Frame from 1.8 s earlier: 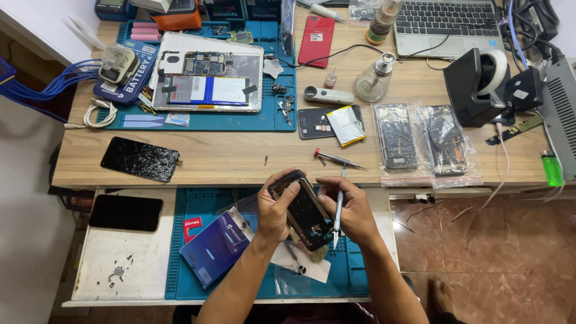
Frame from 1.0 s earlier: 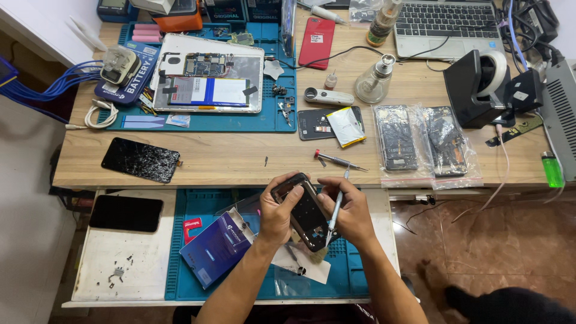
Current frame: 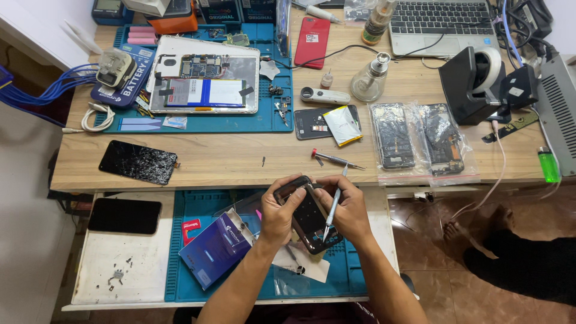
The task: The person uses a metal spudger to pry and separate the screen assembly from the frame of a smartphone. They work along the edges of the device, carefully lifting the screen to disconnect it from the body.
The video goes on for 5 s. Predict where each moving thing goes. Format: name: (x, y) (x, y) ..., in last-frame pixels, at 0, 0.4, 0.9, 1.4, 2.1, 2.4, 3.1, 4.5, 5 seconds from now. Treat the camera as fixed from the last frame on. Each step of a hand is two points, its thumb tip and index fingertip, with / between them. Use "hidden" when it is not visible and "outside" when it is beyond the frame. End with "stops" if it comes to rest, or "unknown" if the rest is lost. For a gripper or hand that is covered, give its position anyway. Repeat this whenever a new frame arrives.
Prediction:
black smartphone frame: (308, 214) (299, 201) (311, 205) (312, 211) (333, 198) (327, 209) stops
silver metal spudger: (335, 204) (342, 204) (354, 199) (348, 202) (366, 195) (364, 200) stops
left hand: (309, 190)/(302, 175) (288, 180)/(279, 167) (300, 192)/(303, 187) (310, 195)/(306, 200) (311, 198)/(312, 194) (317, 198)/(312, 207) (318, 205)/(322, 207) (314, 205)/(319, 199) (314, 204)/(318, 198)
right hand: (313, 190)/(315, 179) (321, 196)/(324, 176) (331, 189)/(341, 176) (328, 194)/(335, 182) (342, 183)/(351, 165) (333, 192)/(343, 168) (332, 195)/(339, 172) (334, 192)/(342, 170) (334, 192)/(344, 170)

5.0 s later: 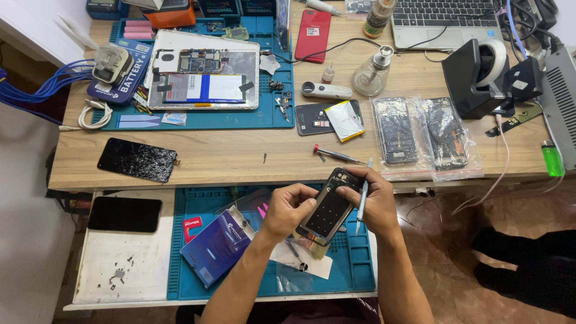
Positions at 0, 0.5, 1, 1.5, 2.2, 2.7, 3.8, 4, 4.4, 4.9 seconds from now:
black smartphone frame: (330, 206) (331, 207) (334, 206) (340, 204) (342, 201) (342, 199) (339, 205) (337, 206) (338, 206) (334, 209)
silver metal spudger: (364, 197) (364, 198) (368, 196) (373, 195) (382, 196) (377, 200) (376, 202) (371, 201) (374, 201) (367, 202)
left hand: (317, 201)/(321, 194) (319, 200)/(323, 195) (318, 206)/(328, 194) (318, 213)/(328, 189) (313, 189)/(321, 181) (314, 206)/(321, 200) (322, 201)/(323, 203) (320, 195)/(317, 206) (320, 207)/(324, 203) (321, 196)/(319, 209)
right hand: (338, 188)/(347, 166) (338, 188)/(347, 165) (341, 186)/(350, 164) (347, 185)/(356, 163) (351, 181)/(364, 162) (350, 184)/(365, 163) (347, 186)/(360, 164) (342, 188)/(355, 166) (346, 188)/(358, 166) (341, 191)/(351, 169)

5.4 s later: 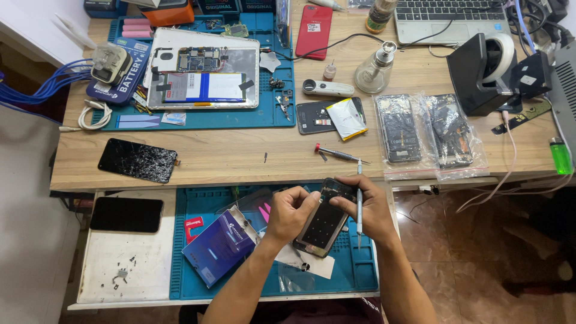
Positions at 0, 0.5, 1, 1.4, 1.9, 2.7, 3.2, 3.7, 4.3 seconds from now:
black smartphone frame: (325, 217) (329, 217) (340, 200) (341, 200) (340, 199) (330, 182) (320, 178) stops
silver metal spudger: (359, 205) (365, 201) (380, 199) (382, 200) (382, 200) (412, 187) (354, 200) (359, 199) (359, 199)
left hand: (317, 194)/(315, 206) (319, 204)/(321, 202) (316, 205)/(320, 189) (314, 192)/(322, 196) (316, 203)/(320, 199) (312, 196)/(313, 182) stops
right hand: (331, 201)/(338, 177) (336, 193)/(344, 172) (354, 181)/(367, 162) (352, 181)/(366, 164) (354, 182)/(369, 165) (421, 172)/(410, 151) (333, 191)/(332, 184) (332, 184)/(329, 174) (331, 186)/(327, 176)

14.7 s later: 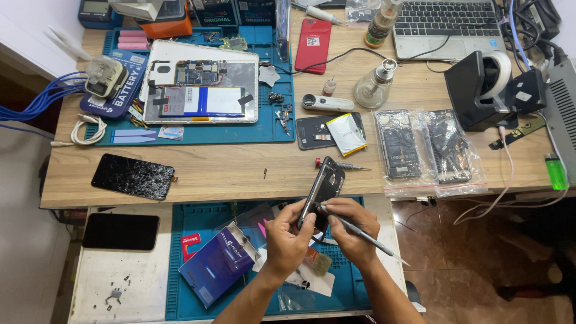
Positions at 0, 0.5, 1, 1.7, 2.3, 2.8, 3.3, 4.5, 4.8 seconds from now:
right hand: (329, 215)/(326, 208) (330, 214)/(327, 208) (329, 216)/(326, 209) (330, 214)/(327, 207) (335, 210)/(332, 203) (335, 210)/(333, 203) (334, 212)/(332, 204) (340, 207)/(336, 200) (339, 207)/(336, 200)

